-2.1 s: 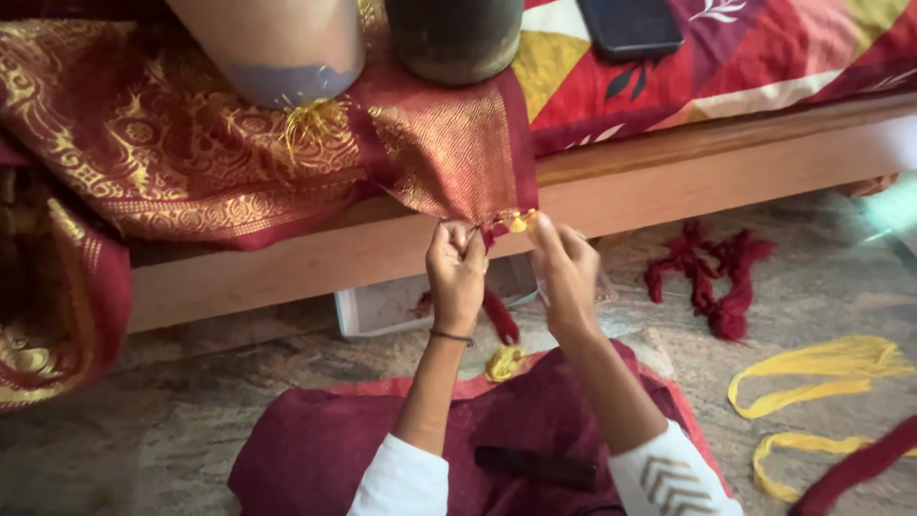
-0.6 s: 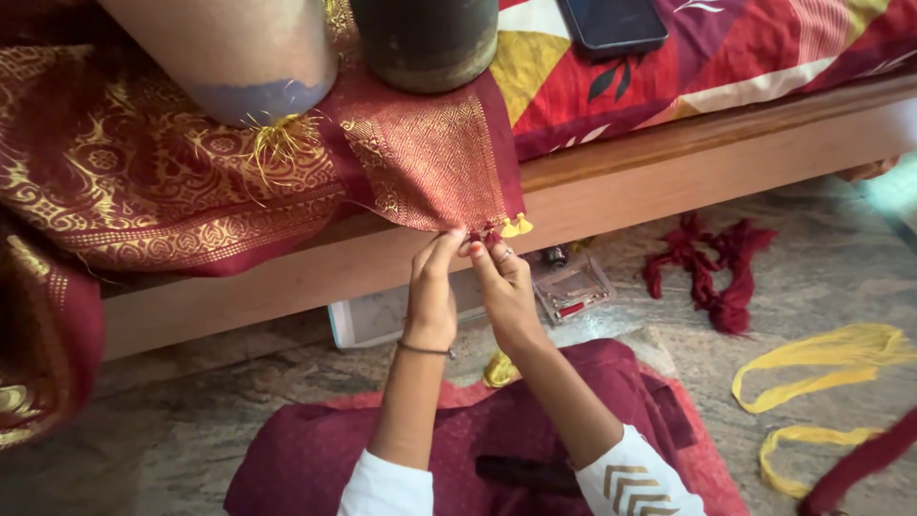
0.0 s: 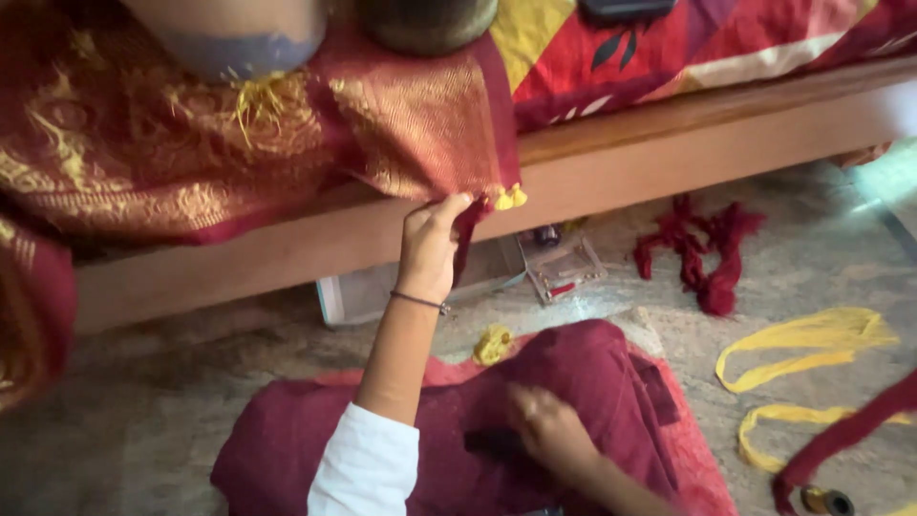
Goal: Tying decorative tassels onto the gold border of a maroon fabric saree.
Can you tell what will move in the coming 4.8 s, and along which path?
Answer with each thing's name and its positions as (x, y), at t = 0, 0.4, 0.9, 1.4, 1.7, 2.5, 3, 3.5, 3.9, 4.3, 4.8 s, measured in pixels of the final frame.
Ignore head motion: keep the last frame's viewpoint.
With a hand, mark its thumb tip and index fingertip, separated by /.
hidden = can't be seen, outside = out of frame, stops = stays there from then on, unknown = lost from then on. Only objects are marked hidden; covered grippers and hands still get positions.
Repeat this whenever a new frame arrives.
dark comb: (502, 443) (521, 353) (552, 210) (524, 258) (542, 235) (544, 445) (447, 351) stops
maroon thread tassel: (466, 234) (472, 235) (468, 241) (464, 241) (462, 240) (468, 252) (475, 263) (476, 217) (479, 252) (472, 237) (469, 249)
left hand: (462, 200)/(472, 199) (453, 195)/(464, 195) (456, 196)/(469, 199) (451, 196)/(466, 197) (461, 200)/(470, 192) (472, 218)/(482, 219) (467, 231)/(471, 221) (482, 221)/(482, 216) (465, 202)/(481, 205) (470, 200)/(480, 207) (458, 202)/(470, 203)
right hand: (513, 415)/(514, 391) (534, 381)/(504, 346) (536, 233)/(512, 209) (543, 266)/(528, 247) (533, 217)/(520, 218) (531, 367)/(529, 370) (472, 212)/(461, 223) (488, 205)/(480, 201) (477, 218)/(468, 223) (504, 250)/(494, 255) (452, 345)/(451, 332)

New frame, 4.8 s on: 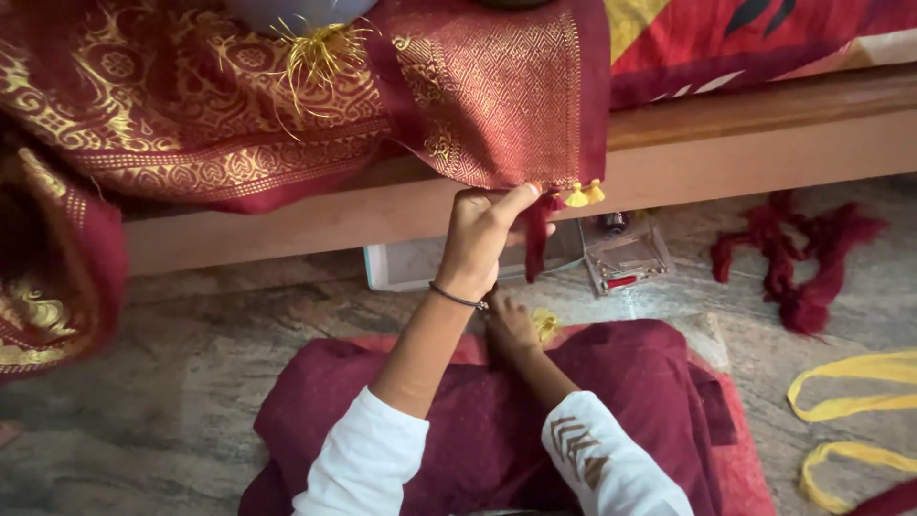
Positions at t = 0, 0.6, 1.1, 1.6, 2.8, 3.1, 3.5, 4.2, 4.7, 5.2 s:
dark comb: (491, 335) (616, 267) (696, 307) (556, 472) (540, 463) stops
maroon thread tassel: (536, 239) (522, 228) (542, 231) (529, 240) (528, 256) hidden hidden hidden (542, 210) (539, 223)
thin gold thread strand: hidden hidden hidden hidden hidden hidden (394, 45) (502, 116) hidden hidden
left hand: (531, 186)/(545, 189) (533, 180)/(543, 176) (539, 175)/(552, 168) (534, 196)/(548, 204) (541, 194)/(543, 201) (539, 211)/(527, 220) (535, 212)/(534, 221) (549, 214)/(541, 212) (545, 194)/(547, 199) (543, 190)/(542, 194)
right hand: (491, 326)/(492, 312) (591, 297)/(601, 262) (641, 217)/(608, 196) (583, 437)/(577, 435) (557, 238)/(564, 213) (425, 68)/(426, 47) (402, 26)/(396, 21) (507, 122)/(520, 79) unknown

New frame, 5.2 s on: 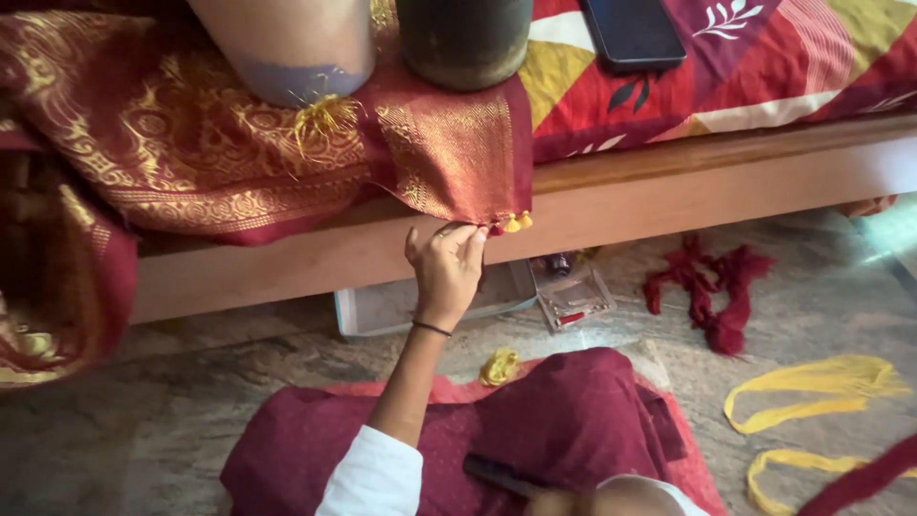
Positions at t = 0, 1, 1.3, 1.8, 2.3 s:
maroon thread tassel: (483, 258) (475, 279) (468, 262) (462, 265) hidden
thin gold thread strand: hidden hidden (481, 231) (472, 217) (411, 208)
left hand: (483, 230)/(484, 234) (480, 233)/(477, 233) (472, 223)/(483, 225) (468, 218)/(475, 225) (471, 225)/(466, 226)
right hand: (593, 514)/outside outside (489, 219)/(484, 214) (488, 213)/(483, 212) (429, 203)/(423, 190)

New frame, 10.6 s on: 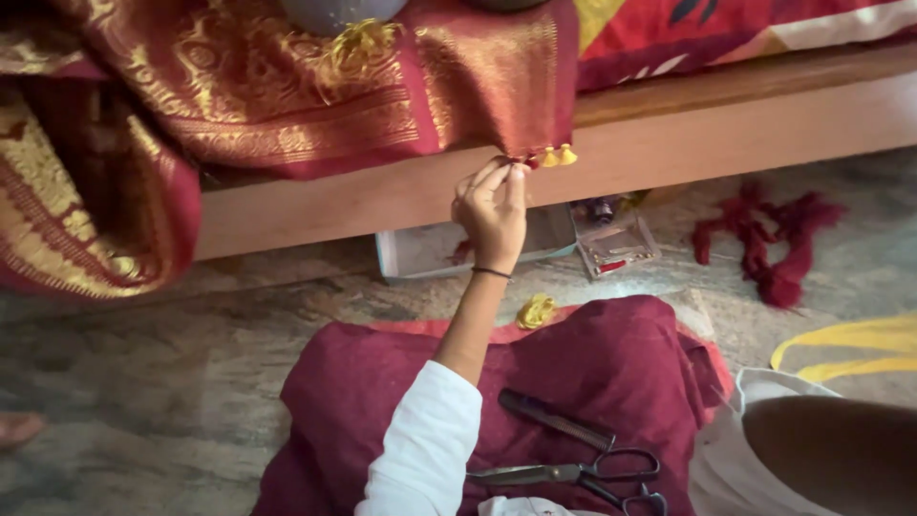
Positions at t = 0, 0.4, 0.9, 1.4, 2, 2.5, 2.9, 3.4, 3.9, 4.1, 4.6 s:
maroon thread tassel: (520, 166) (519, 152) (515, 176) (521, 157) (527, 157) (538, 159) (533, 183) (526, 212) (538, 161) (540, 164) (533, 191)
thin gold thread strand: hidden (519, 146) (518, 152) (527, 148) (538, 151) (553, 166) (519, 146) (530, 166) (544, 169) (541, 170) (541, 150)
left hand: (516, 165)/(522, 168) (517, 157)/(518, 156) (512, 156)/(520, 154) (521, 159)/(524, 157) (525, 163)/(526, 158) (532, 165)/(534, 164) (537, 162)/(537, 158) (525, 170)/(533, 171) (540, 166)/(531, 164) (532, 163)/(525, 163) (528, 162)/(531, 165)

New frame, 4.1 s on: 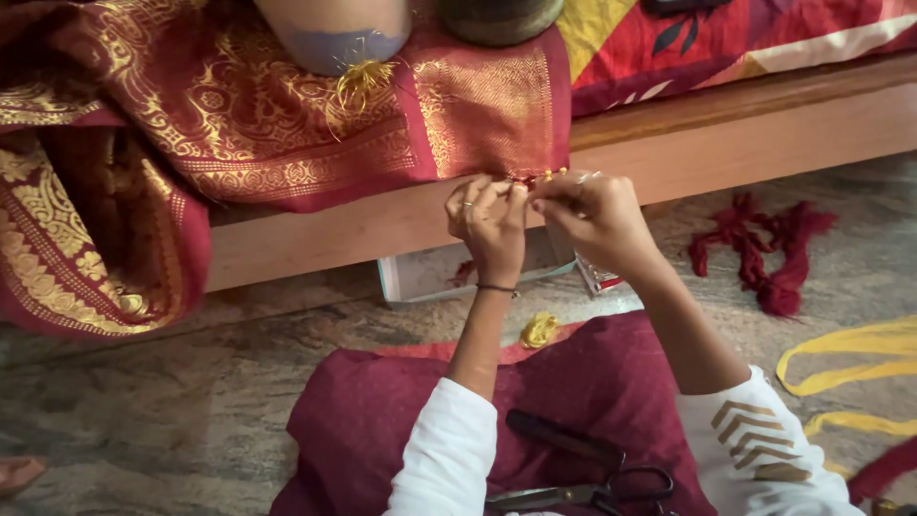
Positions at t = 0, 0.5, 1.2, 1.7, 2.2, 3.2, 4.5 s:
maroon thread tassel: (527, 189) (522, 215) (525, 224) (536, 192) (536, 220) (535, 225) (544, 208)
thin gold thread strand: (529, 195) (528, 175) (530, 182) (540, 182) (538, 180) (538, 178) (542, 160)
left hand: (520, 188)/(513, 188) (516, 187)/(519, 189) (522, 185)/(524, 194) (542, 198)/(534, 192) (527, 179)/(527, 178) (531, 173)/(530, 172) (534, 162)/(535, 158)
right hand: (543, 201)/(538, 194) (535, 168)/(536, 174) (542, 178)/(535, 177) (544, 171)/(542, 173) (557, 172)/(557, 173) (541, 184)/(544, 169) (553, 160)/(556, 141)

